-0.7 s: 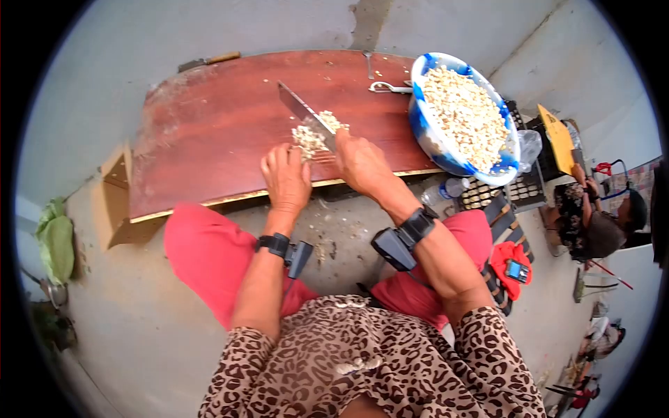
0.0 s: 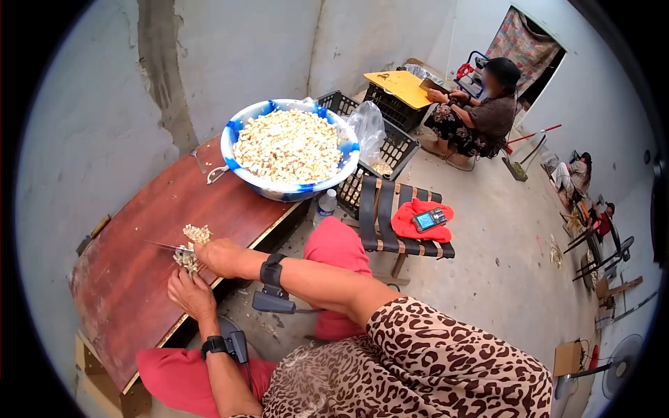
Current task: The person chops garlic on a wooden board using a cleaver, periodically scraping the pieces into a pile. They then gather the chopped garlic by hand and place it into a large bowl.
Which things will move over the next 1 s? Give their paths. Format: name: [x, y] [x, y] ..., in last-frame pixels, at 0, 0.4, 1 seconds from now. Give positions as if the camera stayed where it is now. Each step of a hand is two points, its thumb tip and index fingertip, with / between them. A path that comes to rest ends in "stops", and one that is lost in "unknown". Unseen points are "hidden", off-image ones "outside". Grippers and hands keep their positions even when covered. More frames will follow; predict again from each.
right hand: [209, 261]/[206, 253] [209, 275]/[204, 257] [208, 267]/[203, 253]

